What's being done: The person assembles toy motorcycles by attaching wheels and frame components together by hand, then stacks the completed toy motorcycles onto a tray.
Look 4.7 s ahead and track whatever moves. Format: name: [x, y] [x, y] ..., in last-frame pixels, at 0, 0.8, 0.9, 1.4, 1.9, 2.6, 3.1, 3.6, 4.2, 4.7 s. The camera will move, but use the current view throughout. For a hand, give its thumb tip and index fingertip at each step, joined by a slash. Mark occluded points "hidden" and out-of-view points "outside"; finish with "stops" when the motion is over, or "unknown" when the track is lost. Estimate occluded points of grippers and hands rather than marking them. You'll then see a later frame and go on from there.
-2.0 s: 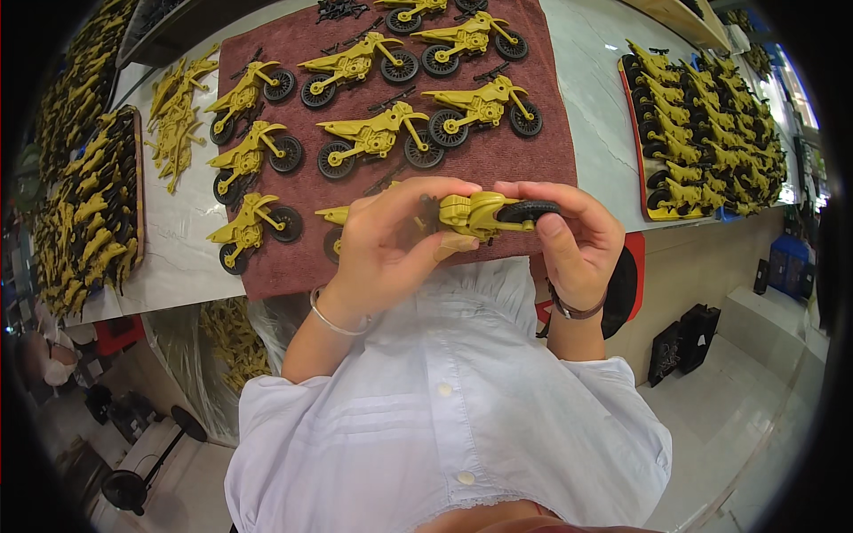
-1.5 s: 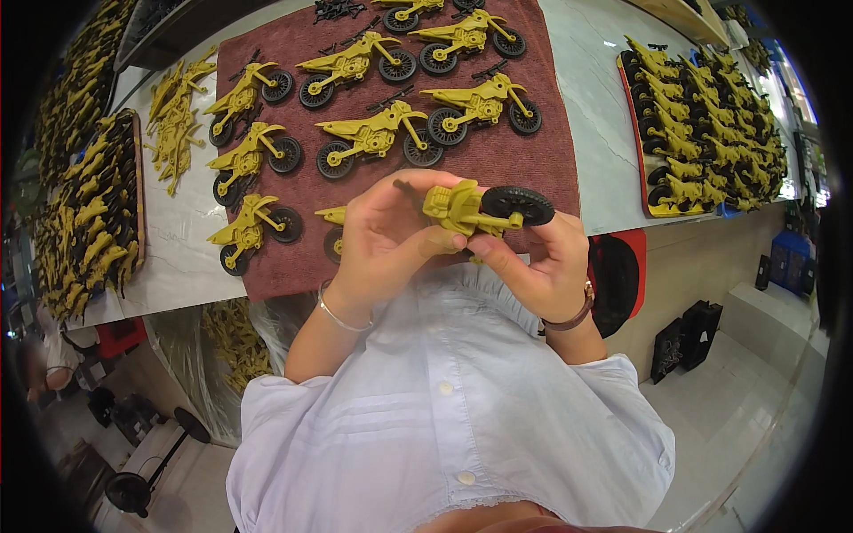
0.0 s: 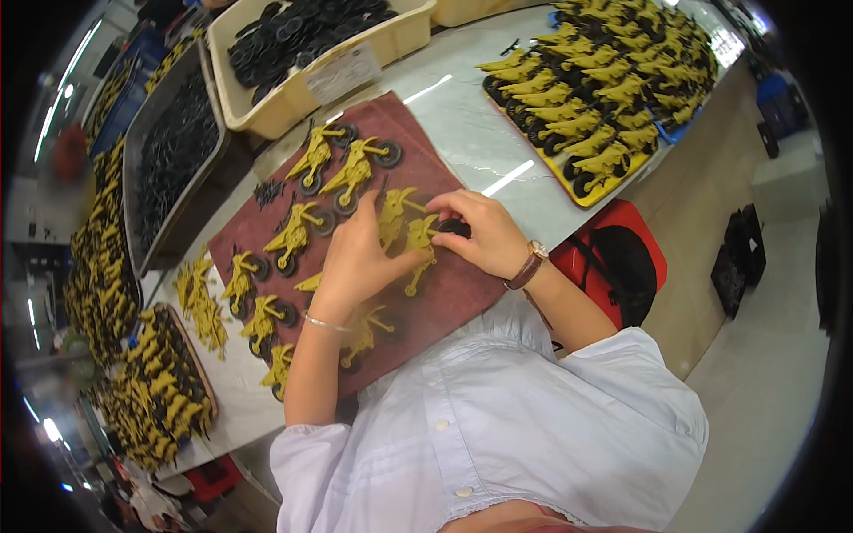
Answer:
yellow toy motorcycle: [421, 247] [544, 165] [589, 139] [636, 109] [645, 108] [645, 108] [645, 108] [645, 108] hidden hidden
yellow toy motorcycle: [396, 213] [540, 126] [542, 113] [486, 53] [522, 55] [520, 60] [520, 60] [520, 60] hidden hidden
yellow toy motorcycle: [359, 169] [359, 169] [359, 169] [359, 169] [359, 169] [359, 169] [354, 168] [449, 138] [578, 78] [567, 81]
yellow toy motorcycle: [320, 153] [320, 153] [320, 153] [320, 153] [320, 153] [320, 153] [320, 145] [417, 67] [560, 50] [553, 58]
left hand: [425, 257]/[381, 194] [520, 141]/[526, 132] [514, 117]/[522, 116] [475, 66]/[471, 54] [505, 69]/[501, 58] [445, 70]/[439, 61] [327, 148]/[308, 138] [417, 66]/[403, 57] [548, 63]/[533, 48] [530, 39]/[521, 30]
right hand: [439, 236]/[438, 206] [583, 159]/[589, 127] [617, 136]/[624, 106] [651, 112]/[652, 93] [656, 117]/[663, 92] [652, 105]/[672, 90] [375, 170]/[374, 134] [472, 148]/[472, 112] [588, 87]/[593, 63] [596, 88]/[592, 66]

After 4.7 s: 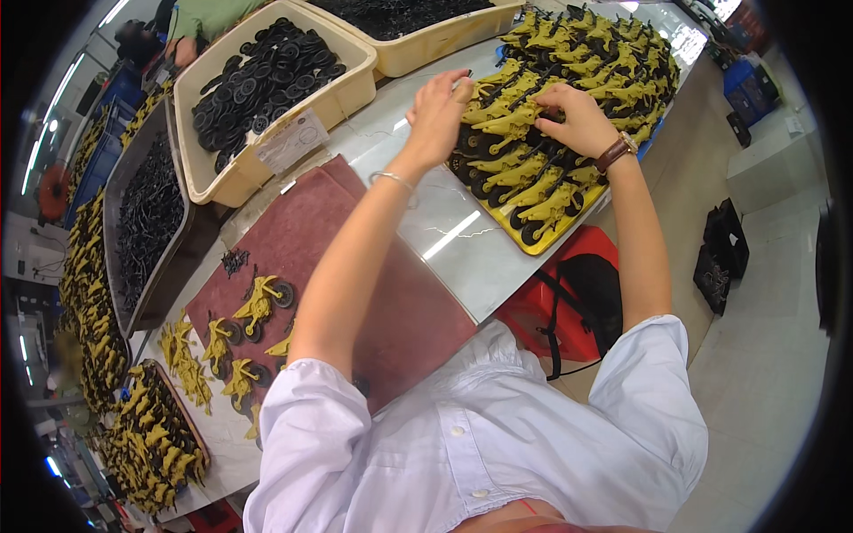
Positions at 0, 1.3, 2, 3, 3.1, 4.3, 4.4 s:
yellow toy motorcycle: [261, 302] [262, 308] [254, 316] [281, 306] [280, 306] [282, 320] [283, 323]
yellow toy motorcycle: hidden [466, 188] [502, 121] [521, 127] [520, 127] hidden hidden
left hand: [466, 89]/[460, 77] [271, 311]/[268, 302] [264, 318]/[270, 308] [283, 324]/[274, 311] [284, 324]/[275, 313] [302, 330]/[294, 317] [305, 331]/[295, 317]
right hand: [543, 125]/[538, 102] [493, 186]/[497, 153] [542, 107]/[535, 85] [547, 108]/[537, 87] [547, 109]/[536, 87] [326, 303]/[295, 255] [313, 309]/[276, 269]

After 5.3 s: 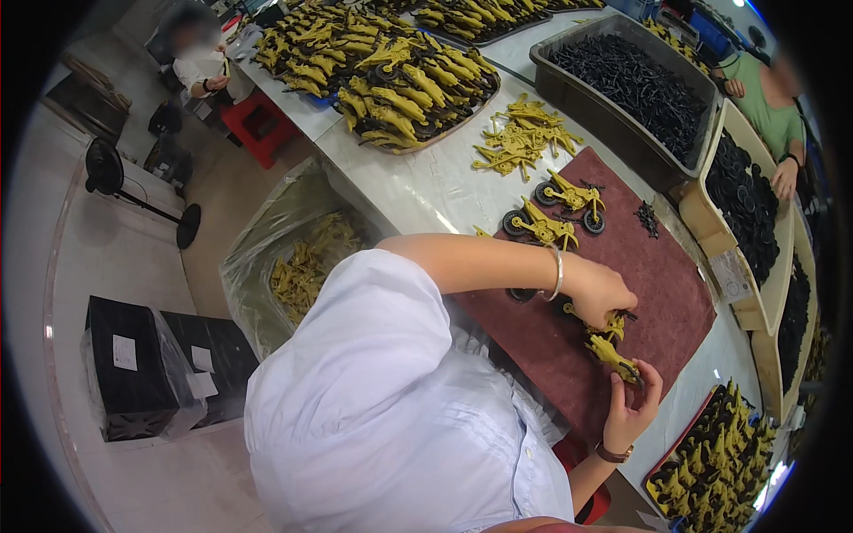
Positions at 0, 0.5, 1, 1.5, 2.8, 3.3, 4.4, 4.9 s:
yellow toy motorcycle: [613, 357] [583, 376] [559, 352] [559, 357] [571, 356] [575, 362] stops
yellow toy motorcycle: [610, 322] [605, 340] [573, 331] [571, 335] [586, 334] [592, 346] stops
left hand: [600, 329]/[623, 309] [581, 342]/[619, 320] [590, 310]/[601, 314] [626, 253]/[632, 242] [597, 319]/[621, 306] [577, 346]/[595, 340] [555, 368]/[593, 345] [557, 366]/[589, 342]
right hand: [621, 380]/[642, 365] [592, 391]/[612, 375] [562, 369]/[585, 359] [562, 370]/[582, 360] [573, 372]/[597, 356] [580, 384]/[599, 372] [594, 376]/[607, 354] [599, 378]/[614, 350]

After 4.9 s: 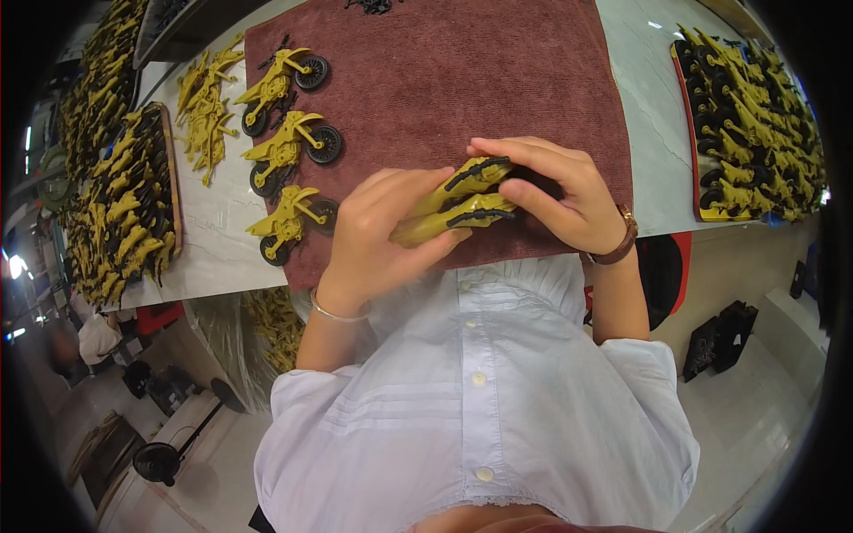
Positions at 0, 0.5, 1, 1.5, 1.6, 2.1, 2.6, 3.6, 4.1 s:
yellow toy motorcycle: [464, 216] [467, 219] [468, 220] [457, 224] [456, 222] [454, 226] [454, 227] [760, 186] [756, 185]
yellow toy motorcycle: [462, 180] [459, 187] [459, 187] [447, 193] [446, 192] [439, 197] [448, 196] [764, 166] [760, 162]
left hand: [451, 232]/[448, 175] [449, 235]/[443, 179] [448, 232]/[446, 177] [432, 254]/[429, 179] [432, 256]/[428, 180] [404, 255]/[388, 245] [429, 256]/[405, 199] [747, 189]/[763, 160] [735, 191]/[757, 163]
right hand: [509, 194]/[484, 151] [492, 232]/[487, 138] [496, 237]/[500, 194] [504, 227]/[501, 209] [502, 226]/[499, 205] [499, 232]/[498, 204] [490, 239]/[495, 185] [765, 201]/[782, 173] [758, 200]/[776, 191]

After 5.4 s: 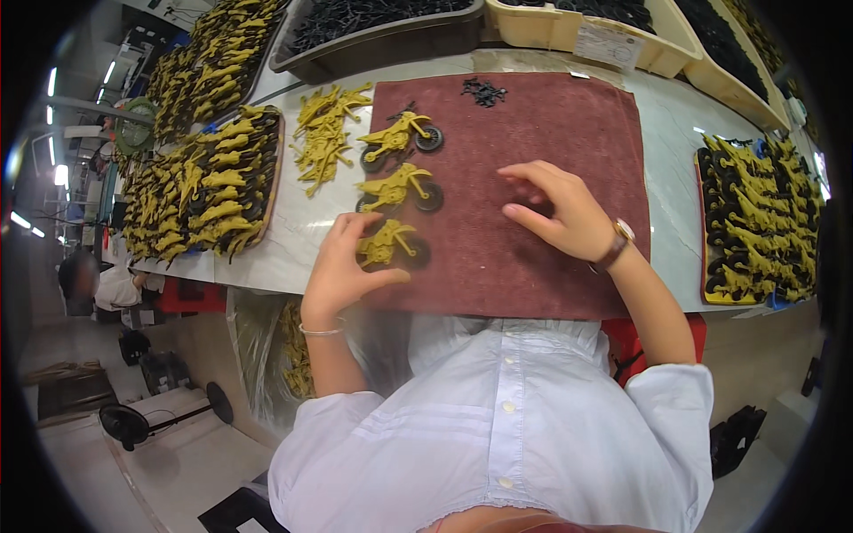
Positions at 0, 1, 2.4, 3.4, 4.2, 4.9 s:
yellow toy motorcycle: [399, 137] [379, 146] [794, 227] [797, 238] stops
yellow toy motorcycle: [399, 189] [398, 211] [782, 178] [777, 170] [784, 179] [783, 175]
yellow toy motorcycle: [389, 244] [413, 234] [782, 191] [784, 198] [794, 208] [792, 204]
left hand: [399, 271]/[377, 217] [408, 248]/[399, 209] [793, 205]/[780, 167] [784, 174]/[777, 167] [786, 204]/[788, 169] [793, 184]/[787, 179]
right hand: [513, 211]/[510, 185] [392, 147]/[402, 119] [795, 243]/[807, 215] [799, 251]/[814, 227] [801, 253]/[813, 229] [799, 238]/[809, 215]

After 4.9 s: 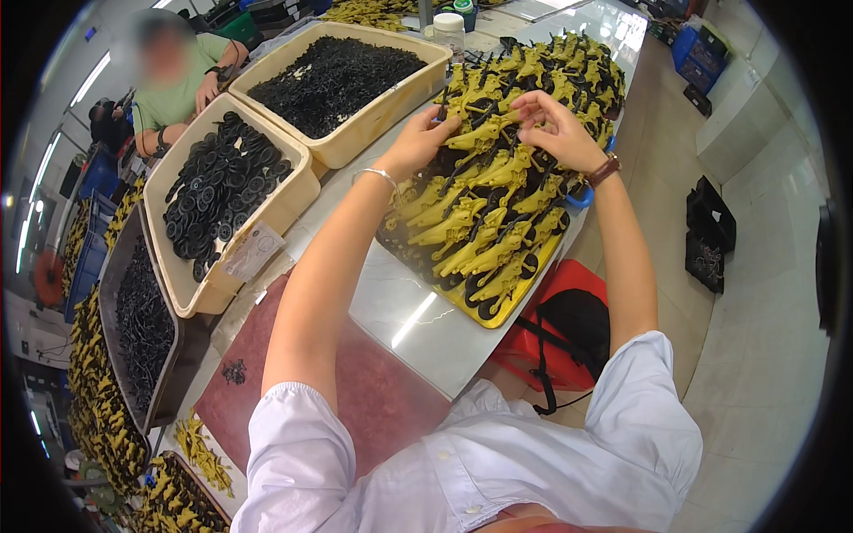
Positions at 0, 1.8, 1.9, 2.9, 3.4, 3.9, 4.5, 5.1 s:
yellow toy motorcycle: [482, 135] [456, 140] [457, 140] hidden hidden hidden hidden hidden
left hand: [464, 120]/[464, 117] [436, 143]/[434, 150] [435, 143]/[433, 150] [291, 363]/[276, 334] [266, 515]/[263, 508] [257, 510]/[229, 512] [277, 499]/[249, 493] [279, 499]/[252, 491]
right hand: [521, 145]/[509, 110] [478, 126]/[486, 128] [478, 126]/[486, 127] [342, 327]/[330, 313] [402, 301]/[419, 304] [423, 320]/[429, 312] [447, 311]/[433, 298] [444, 333]/[424, 317]

